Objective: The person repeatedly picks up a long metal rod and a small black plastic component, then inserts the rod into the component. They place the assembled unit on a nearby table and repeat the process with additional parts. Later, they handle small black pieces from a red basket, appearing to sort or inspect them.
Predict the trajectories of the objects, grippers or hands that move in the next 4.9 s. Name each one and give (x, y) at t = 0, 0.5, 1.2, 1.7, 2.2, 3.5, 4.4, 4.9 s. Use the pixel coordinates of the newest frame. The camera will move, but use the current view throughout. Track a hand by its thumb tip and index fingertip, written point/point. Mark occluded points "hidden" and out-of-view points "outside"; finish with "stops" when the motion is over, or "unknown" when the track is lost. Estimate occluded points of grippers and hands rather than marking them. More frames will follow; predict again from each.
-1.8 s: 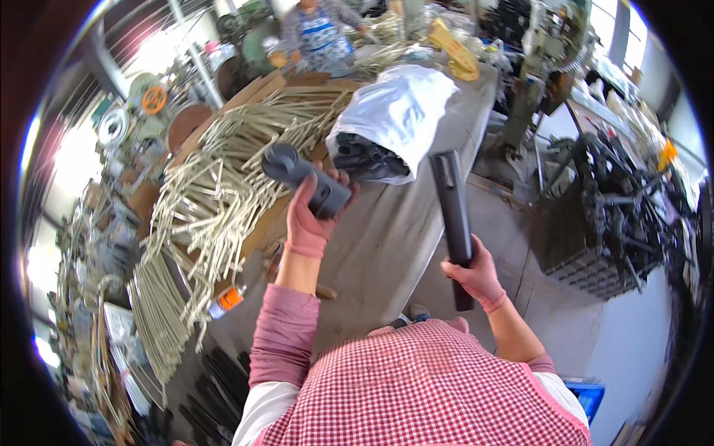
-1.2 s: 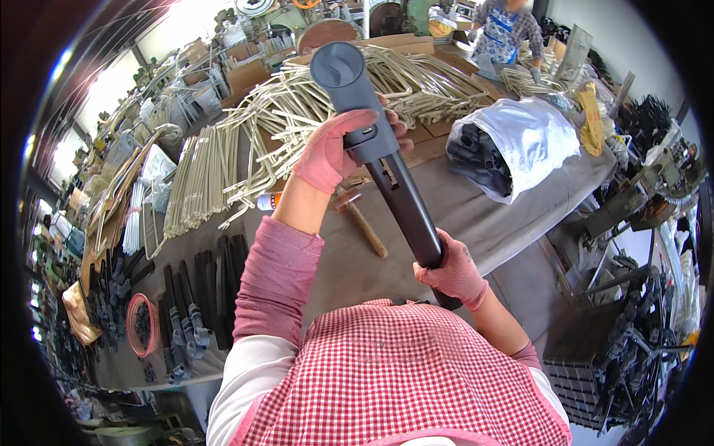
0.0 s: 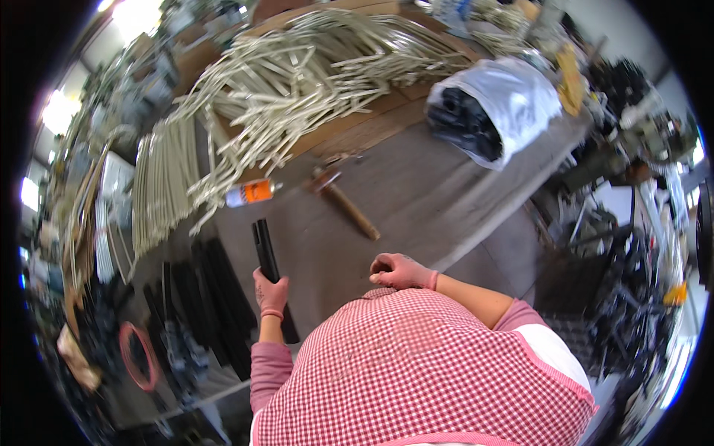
black slotted metal tube: (272, 279) (510, 202) (453, 195) (386, 215) (211, 295) hidden hidden hidden
dark gray plastic joint: hidden hidden (400, 126) (332, 115) (205, 356) hidden hidden hidden
black slotted metal tube: hidden hidden hidden hidden hidden (435, 244) (449, 237) (367, 211)
dark gray plastic joint: hidden hidden hidden hidden hidden hidden (354, 160) (241, 190)
left hand: (282, 274)/(262, 263) (444, 171)/(444, 158) (410, 124)/(407, 127) (353, 128)/(357, 130) (193, 344)/(197, 334) (445, 171)/(449, 150) (342, 169)/(362, 169) (265, 189)/(271, 161)
right hand: (374, 280)/(373, 271) (486, 208)/(484, 203) (445, 218)/(443, 216) (391, 260)/(397, 255) (364, 252)/(364, 252) (457, 246)/(461, 243) (452, 240)/(456, 235) (406, 247)/(373, 233)

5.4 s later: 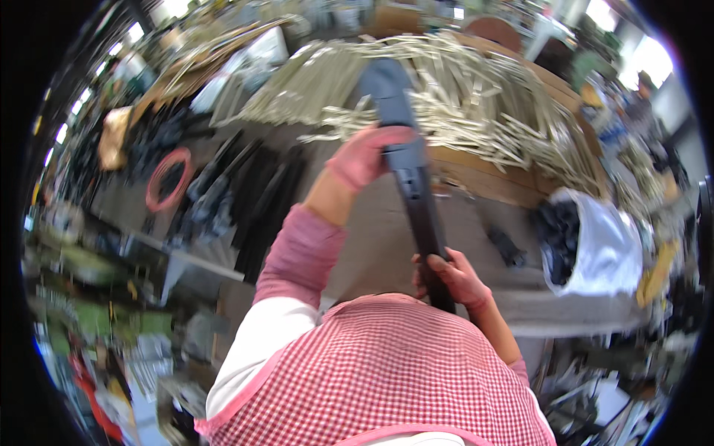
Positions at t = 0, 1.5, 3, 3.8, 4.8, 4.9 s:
black slotted metal tube: (424, 229) (260, 159) hidden hidden hidden hidden
dark gray plastic joint: (393, 114) (245, 198) hidden hidden hidden hidden
black slotted metal tube: hidden (281, 187) (431, 238) (265, 159) hidden hidden
dark gray plastic joint: (505, 246) (505, 246) (411, 128) (235, 203) hidden hidden
black slotted metal tube: hidden hidden hidden (328, 189) (515, 331) (514, 330)
left hand: (404, 130)/(416, 132) (283, 186)/(268, 187) (418, 138)/(434, 131) (324, 208)/(319, 205) (528, 238)/(536, 230) (527, 240)/(535, 230)
right hand: (432, 257)/(418, 261) (391, 287)/(392, 285) (435, 307)/(444, 298) (412, 280)/(412, 277) (498, 334)/(500, 336) (497, 334)/(499, 336)

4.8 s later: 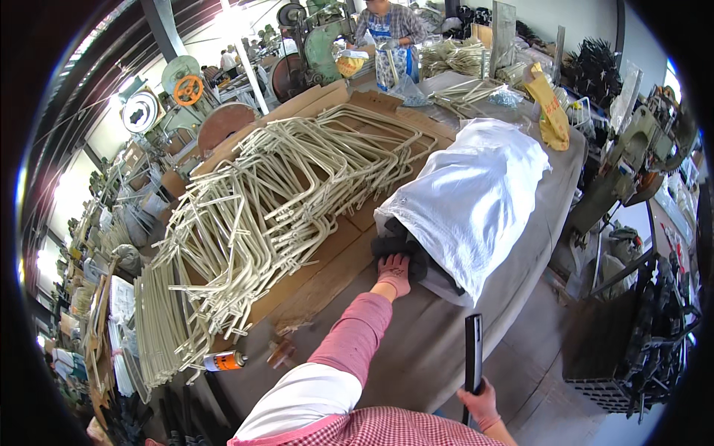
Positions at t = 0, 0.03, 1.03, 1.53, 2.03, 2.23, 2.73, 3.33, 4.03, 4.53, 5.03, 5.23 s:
black slotted metal tube: (473, 366) (471, 366) (291, 433) (203, 426) hidden hidden hidden hidden hidden hidden hidden hidden
dark gray plastic joint: (393, 248) (393, 247) (183, 403) outside hidden hidden hidden hidden hidden hidden hidden hidden
black slotted metal tube: hidden hidden hidden (229, 411) (240, 407) (277, 401) (452, 370) (358, 386) outside outside outside outside
dark gray plastic joint: hidden hidden hidden hidden hidden hidden (394, 233) (251, 334) (162, 442) outside outside outside
left hand: (401, 280)/(401, 261) (403, 280)/(402, 261) (192, 411)/(199, 393) outside (259, 407)/(247, 405) (299, 411)/(296, 402) (406, 238)/(389, 239) (268, 357)/(269, 321) (157, 439)/(160, 425) outside outside outside
right hand: (457, 389)/(464, 383) (455, 391)/(462, 384) outside/(319, 442) (308, 432)/(308, 423) (334, 441)/(337, 431) (339, 424)/(346, 413) (426, 390)/(435, 384) (362, 413)/(361, 399) outside outside outside outside/(245, 443)

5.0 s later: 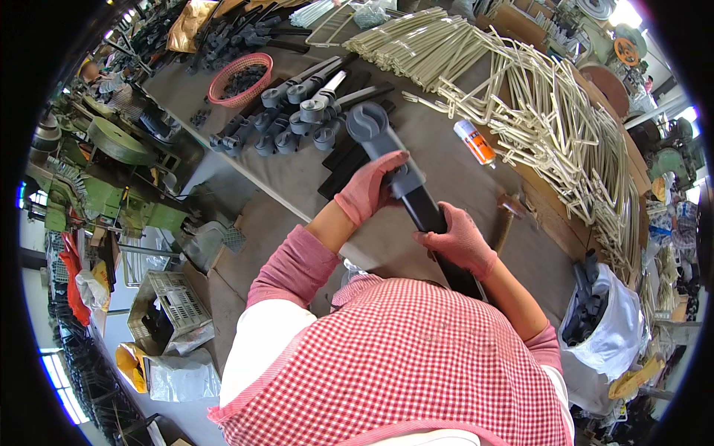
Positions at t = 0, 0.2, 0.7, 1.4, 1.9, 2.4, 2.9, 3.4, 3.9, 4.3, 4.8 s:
black slotted metal tube: (433, 226) (396, 190) hidden hidden hidden hidden hidden hidden hidden hidden hidden
dark gray plastic joint: (385, 149) (318, 160) hidden hidden hidden hidden hidden hidden hidden hidden hidden
black slotted metal tube: hidden hidden hidden (540, 289) (567, 337) (565, 279) (491, 254) (303, 87) hidden hidden hidden
dark gray plastic joint: hidden hidden hidden (610, 279) (588, 267) (613, 197) (518, 170) (270, 122) hidden hidden hidden
black slotted metal tube: hidden hidden hidden hidden hidden (355, 186) (355, 186) (355, 186) (363, 180) (556, 263) (584, 343)
dark gray plastic joint: hidden hidden hidden hidden hidden (576, 284) (576, 284) (576, 284) (576, 284) (576, 284) (558, 282)
left hand: (398, 155)/(406, 164) (329, 146)/(340, 153) (342, 134)/(341, 135) (545, 274)/(559, 273) (564, 267)/(571, 247) (597, 178)/(596, 185) (502, 175)/(505, 179) (256, 115)/(269, 111) (356, 189)/(351, 174) (532, 268)/(534, 261) (552, 291)/(552, 277)
right hand: (419, 236)/(430, 228) (451, 210)/(457, 204) (446, 257)/(445, 256) (519, 315)/(533, 309) (559, 353)/(550, 333) (542, 306)/(545, 298) (472, 287)/(475, 279) (478, 255)/(477, 253) (457, 267)/(452, 265) (504, 288)/(515, 280) (549, 346)/(552, 331)

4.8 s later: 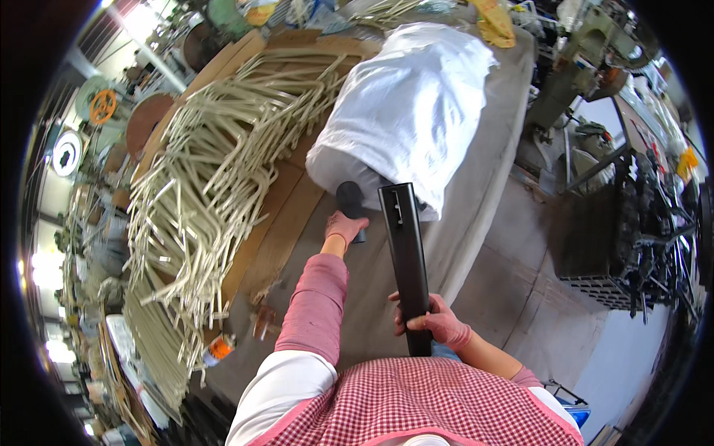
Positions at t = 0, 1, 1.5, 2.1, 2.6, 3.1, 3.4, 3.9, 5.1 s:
black slotted metal tube: (407, 268) outside outside (262, 399) (298, 422) (299, 424) (302, 420) (305, 416) outside
dark gray plastic joint: (353, 210) outside outside (275, 430) (335, 426) (339, 432) (344, 427) (346, 423) outside
wooden-handled hammer: (286, 338) (286, 338) (286, 338) (292, 321) (297, 308) (287, 299) (306, 363) (270, 404) hidden
left hand: (363, 221)/(349, 215) outside/(195, 444) outside (265, 436)/(269, 417) (348, 431)/(336, 429) (350, 438)/(338, 437) (354, 435)/(344, 434) (358, 430)/(346, 429) outside
right hand: (410, 321)/(394, 296) outside/(320, 442) outside (271, 377)/(275, 380) (342, 324)/(331, 300) (321, 309)/(307, 293) (315, 367)/(333, 366) (287, 412)/(307, 409) outside

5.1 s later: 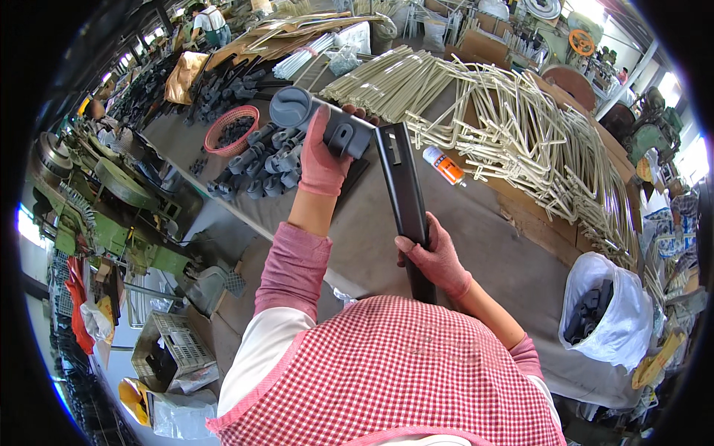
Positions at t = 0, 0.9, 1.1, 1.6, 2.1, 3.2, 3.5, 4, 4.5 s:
black slotted metal tube: (408, 212) (396, 250) (352, 217) hidden hidden hidden hidden hidden hidden
dark gray plastic joint: (319, 123) (364, 185) (282, 216) hidden hidden hidden hidden hidden hidden
black slotted metal tube: (339, 195) (339, 195) (339, 195) (339, 195) (360, 228) (393, 254) (425, 233) (404, 236) (421, 210)
black slotted metal tube: (338, 173) (338, 173) (338, 173) (338, 173) (352, 202) (365, 228) (387, 218) stops
dark gray plastic joint: hidden hidden hidden hidden hidden (549, 285) (492, 254) (348, 241) (323, 259)
left hand: (323, 111)/(341, 111) (367, 190)/(376, 200) (288, 197)/(301, 199) (333, 172)/(328, 166) (359, 223)/(339, 198) (371, 281)/(363, 237) (417, 256)/(408, 236) (351, 244)/(358, 234) (327, 261)/(335, 252)
right hand: (400, 239)/(407, 226) (396, 256)/(403, 248) (428, 248)/(429, 244) (425, 278)/(426, 280) (518, 323)/(524, 325) (539, 291)/(556, 279) (484, 261)/(505, 243) (402, 269)/(391, 254) (406, 228)/(415, 214)

